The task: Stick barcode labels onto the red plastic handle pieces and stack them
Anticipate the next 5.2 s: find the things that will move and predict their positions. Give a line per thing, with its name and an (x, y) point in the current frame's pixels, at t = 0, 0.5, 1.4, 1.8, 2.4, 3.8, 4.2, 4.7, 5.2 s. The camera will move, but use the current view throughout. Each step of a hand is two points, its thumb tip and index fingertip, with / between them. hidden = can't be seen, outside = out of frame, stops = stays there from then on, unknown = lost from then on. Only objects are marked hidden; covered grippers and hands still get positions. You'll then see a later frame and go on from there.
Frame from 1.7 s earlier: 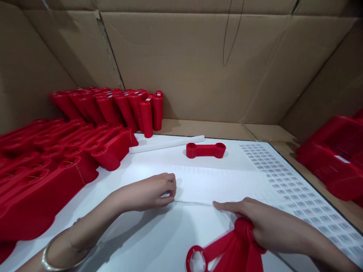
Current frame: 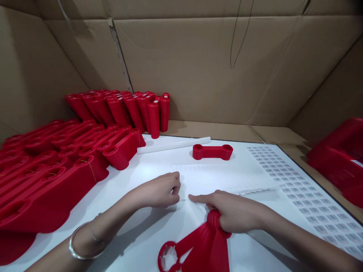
bunch of red plastic handles: (201, 243) (203, 245) (202, 248) (227, 260) (250, 242) (257, 181) (253, 168) (241, 166) (241, 164)
barcode label sheet: (221, 181) (225, 182) (226, 177) (223, 179) (212, 158) (182, 189) (182, 189) (182, 189) (197, 182)
left hand: (175, 197)/(172, 200) (172, 195)/(171, 200) (174, 178)/(178, 181) (243, 202)/(244, 181) (219, 156)/(224, 156) (292, 177)/(305, 160) (240, 134)/(241, 129) (220, 174)/(220, 171) (239, 169)/(238, 176)
right hand: (228, 224)/(192, 198) (230, 225)/(193, 199) (229, 227)/(195, 185) outside (260, 245)/(228, 248) (242, 192)/(231, 195) (256, 193)/(246, 191) (255, 186)/(248, 183) (257, 186)/(252, 184)

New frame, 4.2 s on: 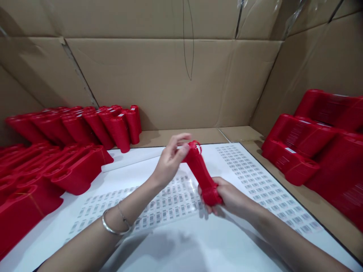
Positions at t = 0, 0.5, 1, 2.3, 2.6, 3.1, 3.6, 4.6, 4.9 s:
bunch of red plastic handles: (202, 174) (203, 171) (203, 169) (199, 175) (197, 175) (206, 165) (201, 176) stops
barcode label sheet: (139, 206) (139, 206) (152, 197) (154, 196) (154, 196) (154, 196) (148, 204) (161, 198) (161, 198)
barcode sticker: hidden hidden (199, 180) (199, 178) (199, 179) (206, 175) (202, 190) (201, 192) (200, 193)
left hand: (186, 144)/(190, 139) (186, 183)/(188, 179) (197, 175)/(198, 182) (206, 179)/(195, 179) (191, 162)/(187, 157) (186, 169)/(193, 170) (190, 180)/(190, 183) (204, 173)/(198, 179) (203, 172)/(198, 178)
right hand: (209, 197)/(201, 196) (216, 188)/(210, 186) (217, 188)/(213, 187) (214, 192)/(209, 192) (214, 194)/(206, 193) (224, 179)/(213, 174) (220, 184)/(208, 179) (219, 186)/(208, 182) (218, 188)/(207, 182)

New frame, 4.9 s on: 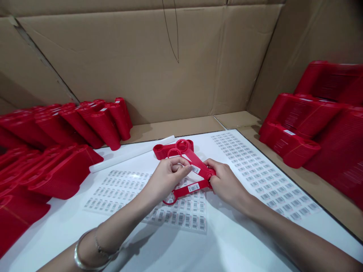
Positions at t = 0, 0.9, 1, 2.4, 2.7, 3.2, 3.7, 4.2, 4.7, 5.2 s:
bunch of red plastic handles: (194, 171) (192, 173) (192, 174) (192, 177) (192, 175) (192, 174) (191, 176) (192, 176) (191, 177) (188, 188)
barcode label sheet: (149, 198) (149, 198) (149, 198) (144, 208) (144, 207) stops
barcode sticker: (193, 187) (190, 191) (190, 192) (196, 191) (196, 188) (195, 188) (193, 191) (192, 196) (191, 198) (193, 203)
barcode sticker: (195, 168) (192, 171) (192, 171) (194, 186) (194, 184) (193, 183) (192, 186) (191, 190) (190, 193) (191, 199)
barcode sticker: hidden hidden hidden hidden hidden (193, 169) (195, 169) (193, 168) (191, 167) (189, 191)
left hand: (195, 166)/(189, 172) (192, 167)/(182, 156) (197, 172)/(184, 155) (182, 180)/(181, 188) (182, 178)/(177, 186) (193, 166)/(187, 173) (195, 165)/(190, 172) (192, 166)/(183, 160) (193, 166)/(180, 150) (178, 180)/(176, 182)
right hand: (213, 180)/(201, 175) (209, 183)/(199, 181) (209, 182)/(201, 182) (213, 180)/(201, 175) (215, 179)/(202, 175) (213, 180)/(201, 174) (214, 182)/(201, 176) (212, 184)/(199, 177) (211, 186)/(199, 180) (211, 187)/(197, 183)

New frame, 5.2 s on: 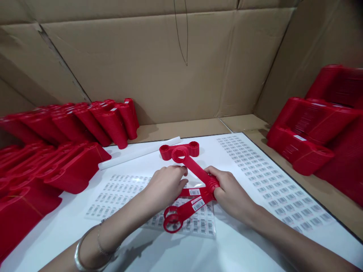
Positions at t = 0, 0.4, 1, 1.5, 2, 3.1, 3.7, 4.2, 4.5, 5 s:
bunch of red plastic handles: (194, 189) (193, 192) (195, 186) (193, 192) (192, 192) (192, 194) (192, 195) (192, 196) (193, 195) (193, 190)
barcode label sheet: (152, 204) (152, 202) (155, 197) stops
barcode sticker: (199, 205) (198, 209) (200, 198) (198, 205) (197, 206) (198, 207) (197, 209) (196, 212) (197, 213) (199, 204)
barcode sticker: (196, 200) (195, 204) (198, 193) (196, 200) (196, 201) (196, 202) (195, 204) (193, 206) (195, 209) (197, 200)
barcode sticker: (195, 192) (193, 196) (197, 188) (194, 193) (194, 195) (194, 195) (194, 197) (191, 197) (193, 199) (194, 192)
left hand: (184, 180)/(182, 183) (182, 183)/(181, 187) (186, 179)/(182, 184) (201, 175)/(194, 180) (201, 174)/(194, 180) (198, 175)/(195, 181) (197, 175)/(194, 182) (193, 165)/(187, 164) (208, 180)/(194, 156) (173, 154)/(180, 148)
right hand: (217, 190)/(203, 184) (217, 193)/(200, 188) (217, 187)/(204, 182) (216, 191)/(202, 184) (216, 192)/(203, 186) (217, 192)/(206, 189) (217, 193)/(204, 188) (215, 195)/(201, 190) (216, 194)/(207, 191) (215, 191)/(200, 182)

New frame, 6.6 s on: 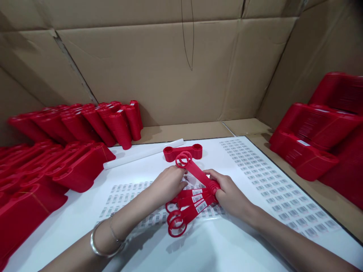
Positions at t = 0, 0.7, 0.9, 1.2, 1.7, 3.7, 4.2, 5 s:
barcode sticker: hidden hidden hidden (192, 181) (203, 177) hidden hidden hidden
left hand: (184, 182)/(186, 182) (183, 182)/(186, 181) (184, 180)/(187, 183) (191, 178)/(188, 183) (202, 172)/(197, 179) unknown
right hand: (214, 192)/(197, 176) (214, 193)/(198, 178) (214, 192)/(198, 176) (217, 191)/(199, 175) (219, 194)/(198, 178) (215, 198)/(197, 184) stops

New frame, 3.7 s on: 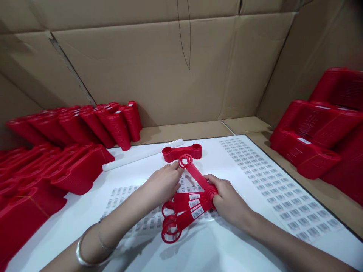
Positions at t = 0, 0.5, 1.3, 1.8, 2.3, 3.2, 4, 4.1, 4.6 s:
barcode label sheet: hidden (154, 213) (155, 206) (155, 206) (155, 206) (155, 206) (157, 203) stops
barcode sticker: (197, 212) (198, 210) (197, 213) (197, 213) (196, 222) (199, 210) (196, 214) (195, 212) (195, 219)
barcode sticker: hidden hidden (200, 176) (201, 177) (199, 181) (196, 184) (192, 194) stops
right hand: (214, 199)/(196, 185) (214, 196)/(197, 185) (216, 198)/(197, 186) (217, 200)/(198, 186) (215, 204)/(196, 190) (216, 196)/(195, 176) (210, 201)/(192, 187) stops

